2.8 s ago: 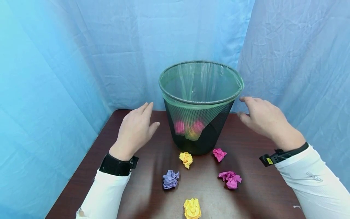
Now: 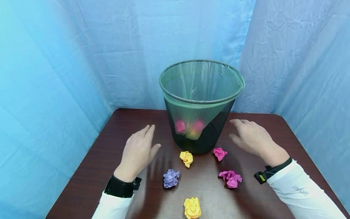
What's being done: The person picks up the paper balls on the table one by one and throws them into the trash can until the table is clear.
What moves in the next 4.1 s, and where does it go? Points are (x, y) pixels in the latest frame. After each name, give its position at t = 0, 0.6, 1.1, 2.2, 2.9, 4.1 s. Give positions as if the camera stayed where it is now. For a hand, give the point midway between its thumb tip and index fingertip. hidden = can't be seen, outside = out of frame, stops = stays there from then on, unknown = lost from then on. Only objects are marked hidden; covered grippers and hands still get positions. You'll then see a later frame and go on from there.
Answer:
left hand: (158, 136) (158, 138) (158, 141) (159, 146) unknown
right hand: (232, 128) (229, 134) (225, 139) (221, 147) (219, 152) (217, 156)

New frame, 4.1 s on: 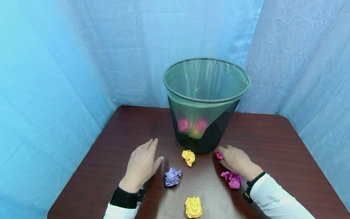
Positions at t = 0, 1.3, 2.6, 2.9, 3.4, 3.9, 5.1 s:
small pink paper ball: (220, 155) (221, 150) (228, 140) (229, 138) (231, 136) (234, 132) (244, 117)
left hand: (160, 148) (159, 147) (157, 144) (157, 143) (156, 143) stops
right hand: (219, 156) (220, 151) (228, 140) (229, 139) (230, 136) (233, 132) (241, 117)

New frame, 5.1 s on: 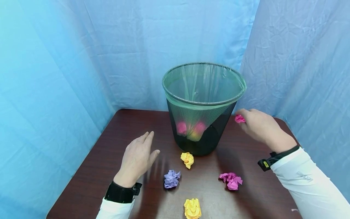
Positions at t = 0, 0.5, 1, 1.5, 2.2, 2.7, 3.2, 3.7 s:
small pink paper ball: (240, 119) (244, 114) (246, 111) (249, 108) (251, 104) (256, 95) (256, 87) (252, 82)
right hand: (238, 119) (242, 114) (245, 111) (247, 108) (249, 104) (254, 96) (254, 88) (250, 83)

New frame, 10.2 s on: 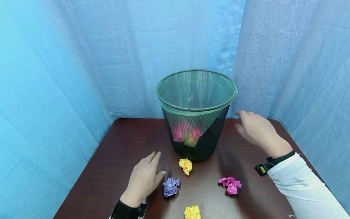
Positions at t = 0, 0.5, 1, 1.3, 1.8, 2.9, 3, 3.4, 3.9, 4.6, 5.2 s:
lavender paper ball: (171, 187) (171, 187) (171, 187) (171, 187) (171, 187) (173, 187) (173, 187) (173, 187) (174, 188) (175, 187) (167, 175)
left hand: (163, 161) (166, 165) (169, 171) (170, 173) (173, 177) (176, 185) (176, 185) (176, 186) (175, 188) (176, 188) (170, 176)
right hand: (237, 119) (236, 122) (235, 123) (235, 125) (234, 128) (230, 135) stops

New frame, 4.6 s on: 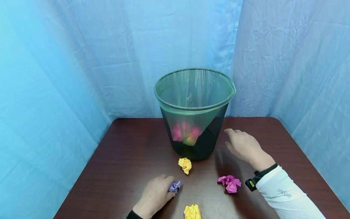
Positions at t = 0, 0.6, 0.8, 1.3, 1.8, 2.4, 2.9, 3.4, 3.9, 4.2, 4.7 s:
lavender paper ball: (174, 187) (166, 175) (164, 172) (159, 165) (154, 157) (152, 150) (151, 145) (148, 140) (145, 134) (144, 132) (141, 123)
left hand: (176, 187) (169, 175) (167, 172) (162, 165) (157, 157) (155, 149) (153, 145) (151, 140) (148, 135) (147, 132) (145, 123)
right hand: (227, 136) (227, 134) (228, 133) (229, 130) (229, 125) (231, 119) (233, 114) (234, 110) (234, 106) (235, 105) (236, 101)

